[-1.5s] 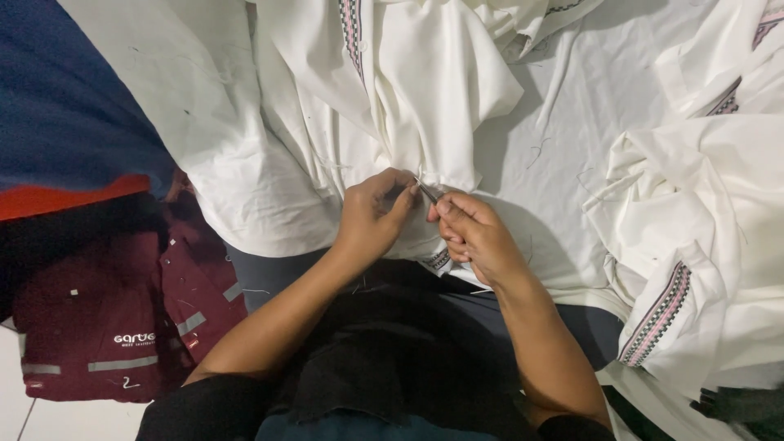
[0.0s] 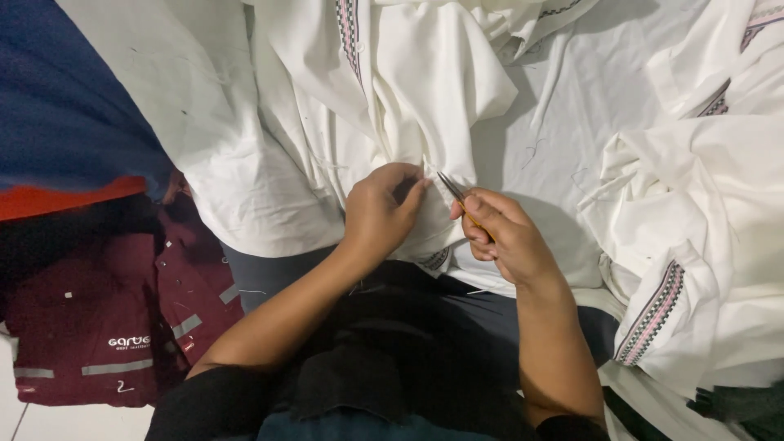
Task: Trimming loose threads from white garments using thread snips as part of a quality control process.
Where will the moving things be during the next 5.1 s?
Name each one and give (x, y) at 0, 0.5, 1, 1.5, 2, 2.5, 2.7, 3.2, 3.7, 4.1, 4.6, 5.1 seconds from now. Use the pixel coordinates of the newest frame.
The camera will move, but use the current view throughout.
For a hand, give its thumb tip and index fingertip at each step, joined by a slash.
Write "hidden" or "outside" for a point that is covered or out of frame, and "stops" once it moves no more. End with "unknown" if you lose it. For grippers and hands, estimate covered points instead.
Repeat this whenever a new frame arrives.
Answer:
yellow-handled thread snips: (466, 202) (445, 205) (444, 207) (437, 204) (434, 205) (438, 207) (437, 208) (455, 204) (473, 205) (448, 209) (443, 202) (454, 195)
left hand: (425, 182)/(419, 178) (417, 188)/(415, 193) (413, 190)/(411, 195) (412, 194)/(411, 198) (412, 197)/(411, 200) (407, 205)/(406, 207) (408, 206)/(407, 210) (415, 234)/(409, 239) (431, 186)/(420, 178) (414, 182)/(418, 185) (411, 184)/(414, 190) (404, 187)/(402, 197)
right hand: (469, 197)/(454, 211) (451, 205)/(440, 223) (449, 208)/(440, 227) (440, 205)/(432, 219) (436, 206)/(429, 218) (437, 206)/(431, 222) (442, 207)/(433, 223) (457, 201)/(447, 218) (478, 199)/(463, 216) (455, 209)/(443, 229) (445, 201)/(435, 218) (457, 196)/(445, 209)

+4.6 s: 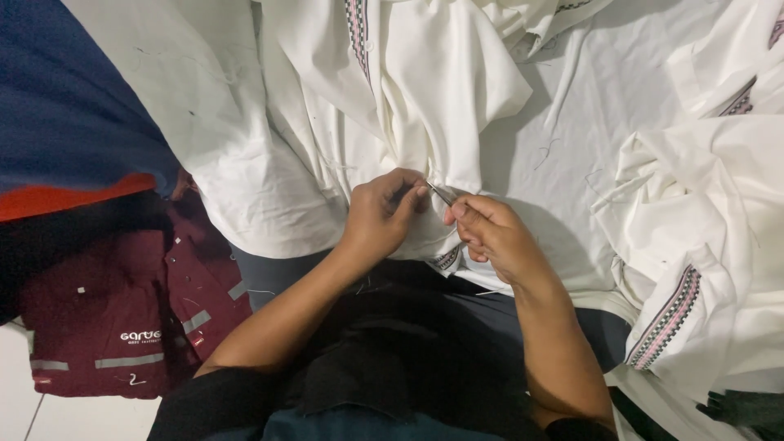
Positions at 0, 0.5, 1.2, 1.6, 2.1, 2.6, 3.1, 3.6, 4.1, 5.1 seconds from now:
yellow-handled thread snips: (453, 205) (465, 198) (473, 201) (456, 214) (451, 213) stops
left hand: (422, 187)/(425, 193) (414, 190)/(413, 200) (426, 170)/(426, 173) (418, 176)/(416, 181) (422, 181)/(418, 184) stops
right hand: (456, 204)/(445, 220) (468, 199)/(456, 212) (479, 194)/(460, 208) (462, 204)/(445, 221) (454, 201)/(439, 218) stops

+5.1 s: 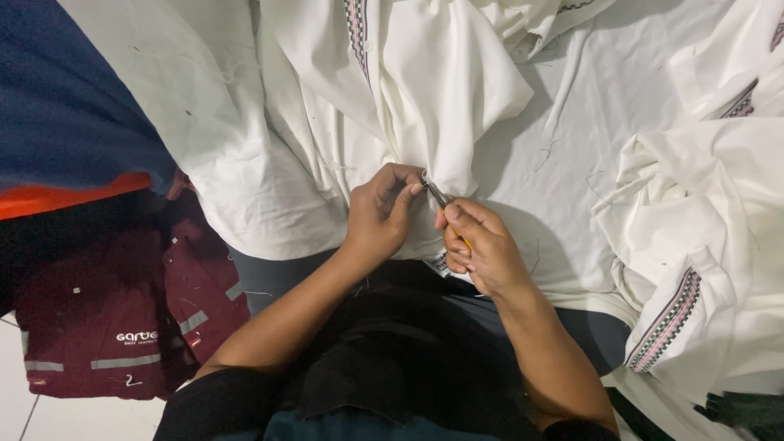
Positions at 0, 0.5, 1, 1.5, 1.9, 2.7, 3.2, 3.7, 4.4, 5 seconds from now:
left hand: (416, 183)/(416, 190) (415, 182)/(415, 191) (408, 174)/(415, 179) (422, 175)/(422, 177) (422, 179)/(418, 174) (433, 178)/(430, 178) (419, 179)/(421, 175) (429, 175)/(429, 175) (422, 180)/(421, 183) (418, 181)/(419, 186)

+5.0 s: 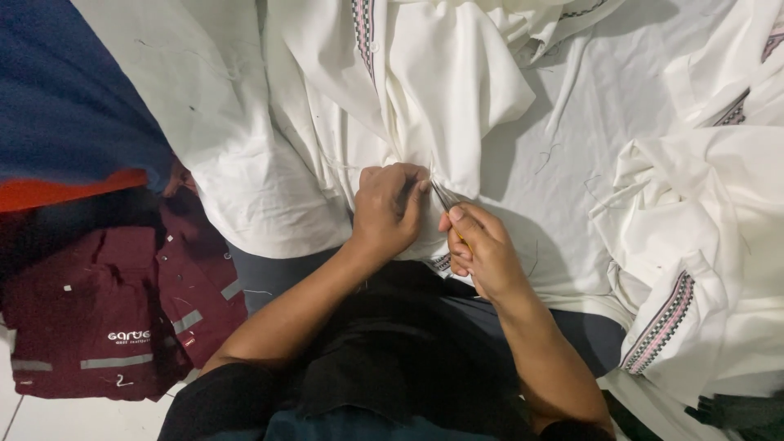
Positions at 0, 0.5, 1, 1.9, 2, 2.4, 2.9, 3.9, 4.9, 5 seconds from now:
yellow-handled thread snips: (451, 213) (451, 216) (452, 214) (449, 216) (448, 215) (446, 211) (513, 198) (464, 221) (445, 228) (444, 225)
left hand: (423, 181)/(423, 186) (420, 179)/(422, 184) (417, 180)/(418, 185) (424, 175)/(426, 182) (425, 175)/(426, 182) (422, 177)/(423, 184) (432, 205)/(424, 210) (431, 204)/(426, 204) (420, 196)/(421, 200) (419, 196)/(420, 200)
right hand: (454, 208)/(440, 226) (454, 212)/(439, 230) (456, 210)/(440, 227) (456, 209)/(436, 227) (455, 208)/(437, 226) (450, 208)/(435, 227) (518, 191)/(495, 195) (442, 225)/(437, 218) (449, 216)/(432, 234) (448, 212)/(431, 232)

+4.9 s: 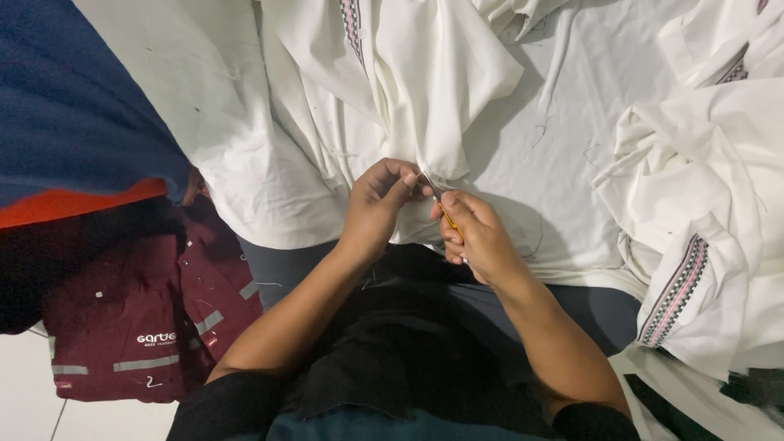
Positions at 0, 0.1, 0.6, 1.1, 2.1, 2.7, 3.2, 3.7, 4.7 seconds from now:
yellow-handled thread snips: (443, 206) (443, 203) (439, 198) (442, 199) (481, 167) (489, 170) (477, 175) (473, 183) (462, 211)
white shirt with embroidered trim: (413, 97) (413, 97) (411, 98) (411, 95) (417, 94) (423, 85) stops
left hand: (415, 174)/(417, 179) (415, 175)/(417, 179) (415, 176)/(416, 181) (410, 174)/(411, 181) (434, 176)/(426, 166) (431, 174)/(435, 163) (460, 195)/(447, 183) (447, 185)/(443, 187) (433, 169)/(437, 178)
right hand: (446, 193)/(432, 214) (445, 189)/(431, 211) (439, 189)/(427, 213) (445, 188)/(432, 210) (489, 161)/(468, 175) (463, 180)/(472, 171) (451, 188)/(460, 177) (447, 197)/(454, 177) (470, 204)/(448, 215)

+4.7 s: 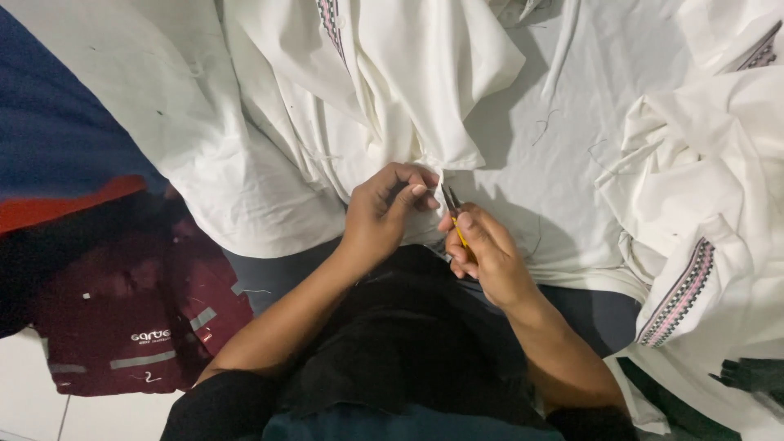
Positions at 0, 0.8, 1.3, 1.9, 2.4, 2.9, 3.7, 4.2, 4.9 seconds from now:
yellow-handled thread snips: (457, 220) (453, 228) (453, 220) (501, 204) (503, 194) (465, 216) (479, 208) (466, 202) (473, 208)
left hand: (424, 181)/(429, 190) (427, 177)/(429, 184) (434, 180)/(434, 187) (428, 198)/(423, 220) (438, 202)/(426, 189) (446, 213)/(432, 187) (437, 212)/(445, 203) (437, 205)/(445, 202) (426, 195)/(429, 198)
right hand: (465, 214)/(442, 224) (460, 214)/(435, 226) (460, 207)/(439, 225) (508, 200)/(485, 202) (505, 194)/(485, 192) (479, 214)/(452, 211) (492, 207)/(463, 205) (472, 205)/(453, 204) (485, 199)/(456, 204)

